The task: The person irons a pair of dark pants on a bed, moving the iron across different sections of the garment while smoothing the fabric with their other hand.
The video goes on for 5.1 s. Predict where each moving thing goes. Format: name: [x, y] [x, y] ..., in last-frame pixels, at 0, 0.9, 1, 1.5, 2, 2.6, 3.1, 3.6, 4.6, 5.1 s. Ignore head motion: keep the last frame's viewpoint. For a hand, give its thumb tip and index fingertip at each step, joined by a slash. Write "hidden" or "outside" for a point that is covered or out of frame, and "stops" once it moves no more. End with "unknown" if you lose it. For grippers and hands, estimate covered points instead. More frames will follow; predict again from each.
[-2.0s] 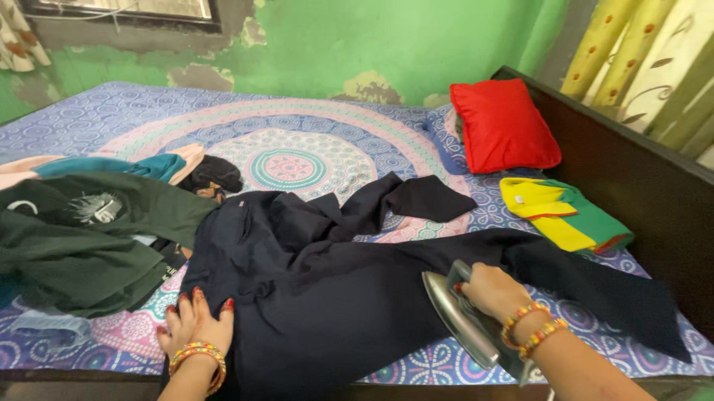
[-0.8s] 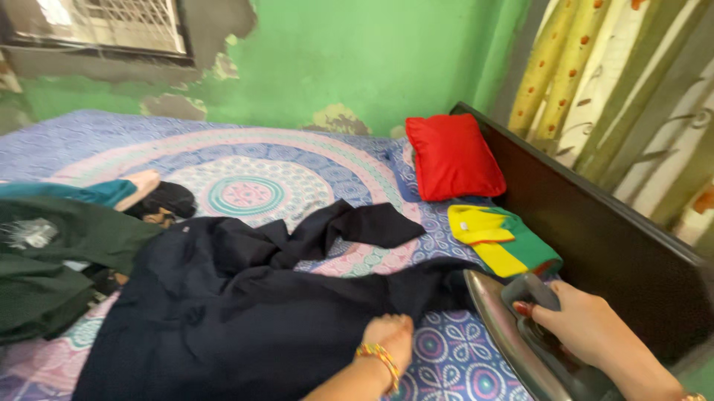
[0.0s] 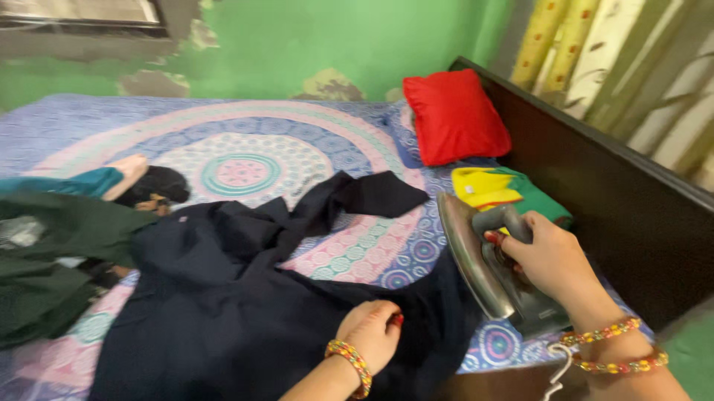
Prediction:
silver and gray clothes iron: [494, 263] [600, 236] [582, 232] [538, 209] [521, 237] [527, 244] [526, 235] stops
dark navy pants: [251, 306] [270, 264] [264, 267] [248, 273] [246, 273] [253, 264] [245, 271] [240, 302] [237, 280] [248, 281]
left hand: [401, 319]/[397, 315] [336, 329]/[346, 340] [332, 359]/[338, 367] [360, 366]/[367, 368] [409, 346]/[411, 334] [427, 339]/[413, 324] [427, 343]/[420, 323] [339, 285]/[345, 275] [167, 341]/[156, 325] [156, 281]/[130, 279]
right hand: [504, 239]/[514, 233] [618, 221]/[632, 227] [595, 220]/[606, 224] [556, 202]/[564, 210] [533, 239]/[539, 234] [539, 244]/[543, 237] [539, 242]/[581, 229] [478, 228]/[502, 206] [283, 340]/[273, 339] [330, 246]/[324, 247]

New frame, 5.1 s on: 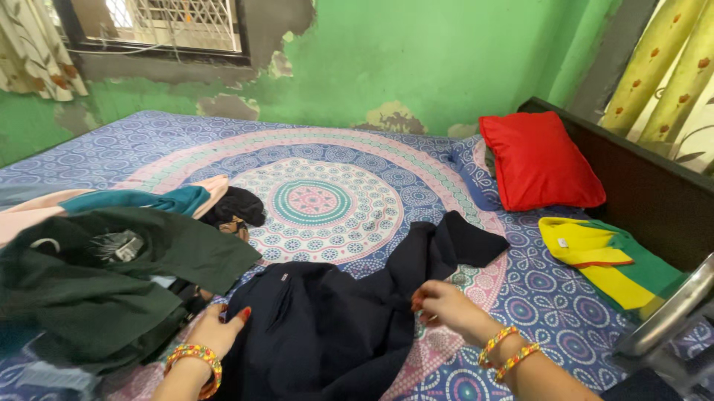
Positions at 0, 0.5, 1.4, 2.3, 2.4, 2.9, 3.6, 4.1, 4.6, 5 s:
dark navy pants: [335, 329] [337, 323] [288, 301] [291, 316] [284, 323] [286, 335] [284, 331] [260, 317] [288, 350] [300, 365]
left hand: [246, 312]/[221, 305] [263, 302]/[259, 304] [82, 293]/[73, 277] [301, 400]/[303, 337] outside/[302, 350] [227, 364]/[242, 332] [229, 360]/[239, 329] [195, 333]/[198, 311] [190, 366]/[198, 363] [292, 310]/[292, 297]
right hand: [425, 305]/[417, 304] [432, 270]/[425, 274] [622, 196]/[632, 195] [484, 316]/[484, 308] [493, 334]/[495, 316] [544, 360]/[541, 345] [537, 322]/[535, 318] [585, 237]/[588, 224] [556, 368]/[563, 356] [489, 364]/[499, 341]

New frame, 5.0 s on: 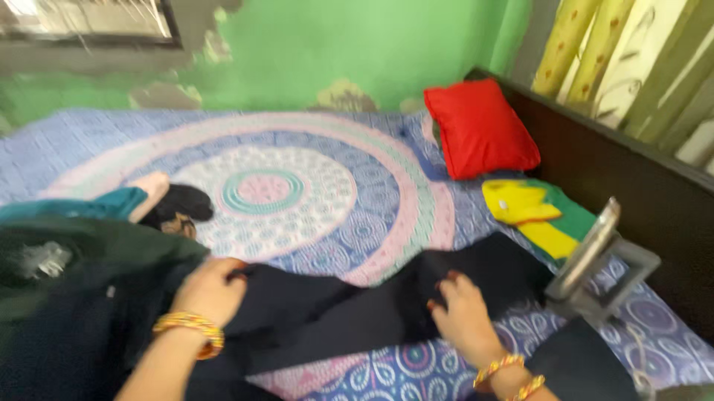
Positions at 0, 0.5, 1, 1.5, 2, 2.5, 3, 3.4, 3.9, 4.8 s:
silver and gray clothes iron: [600, 265] [600, 265] [600, 265] [600, 265] [600, 265] [600, 265] [600, 265] [600, 265] [600, 265] [496, 258]
dark navy pants: [251, 323] [265, 310] [270, 309] [263, 302] [259, 300] [253, 297] [243, 301] [230, 302] [267, 299] [217, 310]
left hand: [240, 275]/[240, 263] [268, 272]/[271, 256] [283, 268]/[287, 244] [253, 253]/[241, 243] [354, 321]/[334, 288] [282, 345]/[295, 307] [178, 345]/[196, 316] [300, 328]/[290, 288] [323, 329]/[308, 300] [319, 332]/[299, 302]
right hand: [431, 300]/[440, 280] [404, 307]/[412, 285] [408, 307]/[415, 285] [408, 306]/[416, 285] [409, 307]/[417, 288] [426, 330]/[414, 297] [460, 315]/[450, 295] [468, 323]/[456, 307] [535, 304]/[528, 288] [507, 247]/[518, 236]

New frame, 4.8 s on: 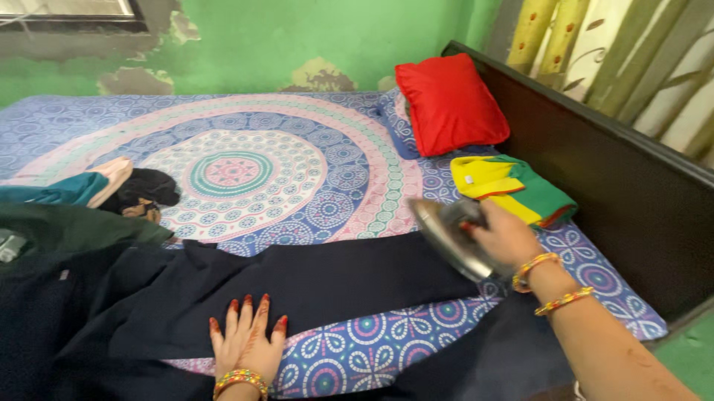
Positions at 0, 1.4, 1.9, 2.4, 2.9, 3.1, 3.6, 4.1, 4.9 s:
silver and gray clothes iron: [457, 238] [398, 276] [407, 265] [429, 255] [449, 273] [455, 257] [444, 263] [455, 257] [461, 259]
left hand: [283, 322]/[263, 293] [274, 324]/[257, 295] [272, 323]/[255, 293] [272, 325]/[255, 297] [271, 332]/[257, 308] [273, 330]/[258, 307] [270, 332]/[257, 308] [265, 329]/[252, 307] [264, 327]/[251, 307]
right hand: [466, 227]/[477, 216] [402, 246]/[414, 244] [405, 233]/[416, 232] [425, 223]/[436, 224] [451, 237]/[461, 238] [458, 224]/[467, 228] [447, 235]/[457, 231] [461, 225]/[469, 228] [462, 229]/[476, 226]

